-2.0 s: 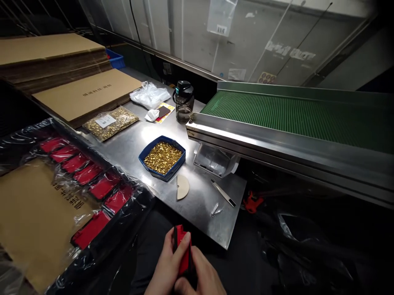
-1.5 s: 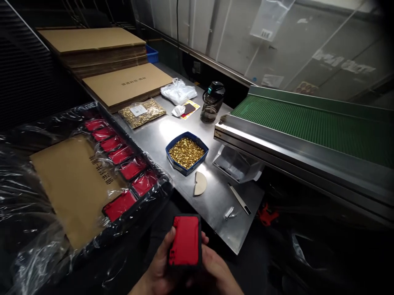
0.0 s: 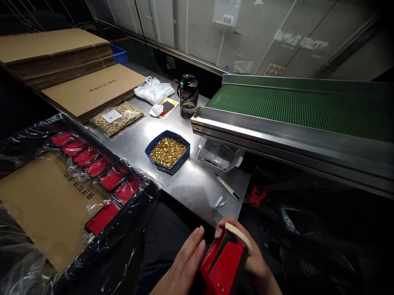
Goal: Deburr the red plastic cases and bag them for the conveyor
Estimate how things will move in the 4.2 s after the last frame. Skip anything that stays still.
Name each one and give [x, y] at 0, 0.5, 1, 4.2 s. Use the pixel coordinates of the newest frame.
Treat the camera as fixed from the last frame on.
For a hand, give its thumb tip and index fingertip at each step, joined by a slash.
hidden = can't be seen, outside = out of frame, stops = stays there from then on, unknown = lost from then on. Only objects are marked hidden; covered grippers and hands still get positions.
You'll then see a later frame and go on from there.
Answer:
red and black plastic case: [223, 264] [205, 266] [196, 287] outside
cream half-round felt pad: [239, 235] [228, 256] [254, 255] hidden
left hand: outside/[206, 247] outside/[210, 229] outside/[198, 249] [196, 265]/[199, 285]
right hand: [234, 264]/[220, 226] [221, 284]/[209, 240] [256, 255]/[236, 233] unknown

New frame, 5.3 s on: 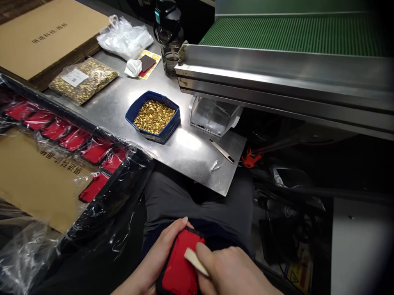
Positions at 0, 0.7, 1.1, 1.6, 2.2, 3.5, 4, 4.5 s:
red and black plastic case: hidden [184, 264] [180, 267] [180, 263] [184, 262] hidden hidden [166, 225]
cream half-round felt pad: [196, 262] [193, 280] [200, 251] [192, 269] [186, 273] [189, 154] stops
orange air blow gun: [251, 158] [251, 158] [251, 158] [251, 158] [251, 158] [251, 158] [248, 163] [210, 238]
right hand: [207, 285]/[202, 273] [208, 290]/[204, 279] [205, 270]/[202, 259] [205, 283]/[200, 281] [211, 292]/[205, 289] [213, 149]/[212, 148] [260, 165]/[250, 158] [223, 243]/[224, 247]

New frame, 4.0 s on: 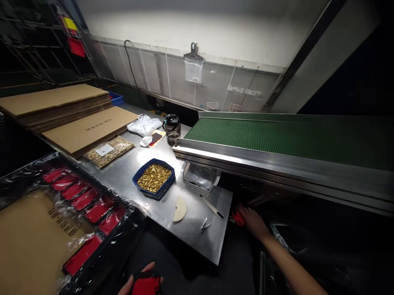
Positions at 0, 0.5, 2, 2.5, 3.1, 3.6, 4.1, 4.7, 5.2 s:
red and black plastic case: hidden outside [162, 227] [170, 213] [165, 208] stops
orange air blow gun: [238, 217] outside hidden hidden [255, 271] [210, 217] [214, 220] [239, 266] [260, 237]
right hand: [247, 220]/[238, 212] outside unknown

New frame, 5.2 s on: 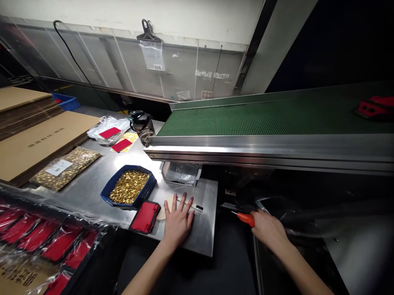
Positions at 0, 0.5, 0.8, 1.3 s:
orange air blow gun: [247, 219] [230, 200] [230, 204] [230, 205]
left hand: [191, 211]/[193, 199] [165, 225]/[161, 210] [151, 228]/[139, 215] [160, 224]/[139, 211]
right hand: [259, 222]/[253, 219] [232, 201]/[232, 196] [232, 206]/[230, 203] [231, 208]/[230, 206]

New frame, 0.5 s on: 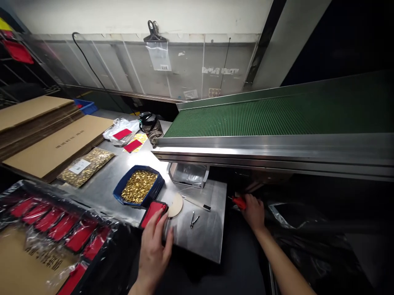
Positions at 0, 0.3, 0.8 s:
left hand: [171, 226]/[168, 211] [159, 228]/[147, 214] [167, 224]/[148, 210]
right hand: [243, 204]/[242, 199] [242, 209]/[240, 206] [241, 212]/[241, 209]

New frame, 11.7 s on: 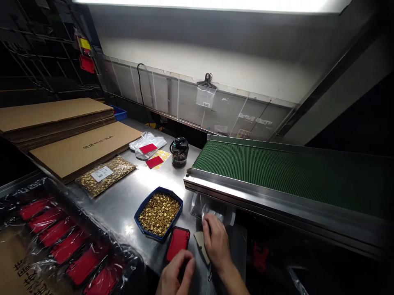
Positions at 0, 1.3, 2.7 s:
small clear plastic bag: [208, 213] outside outside
right hand: [206, 222]/[202, 222] outside [177, 256]/[183, 236]

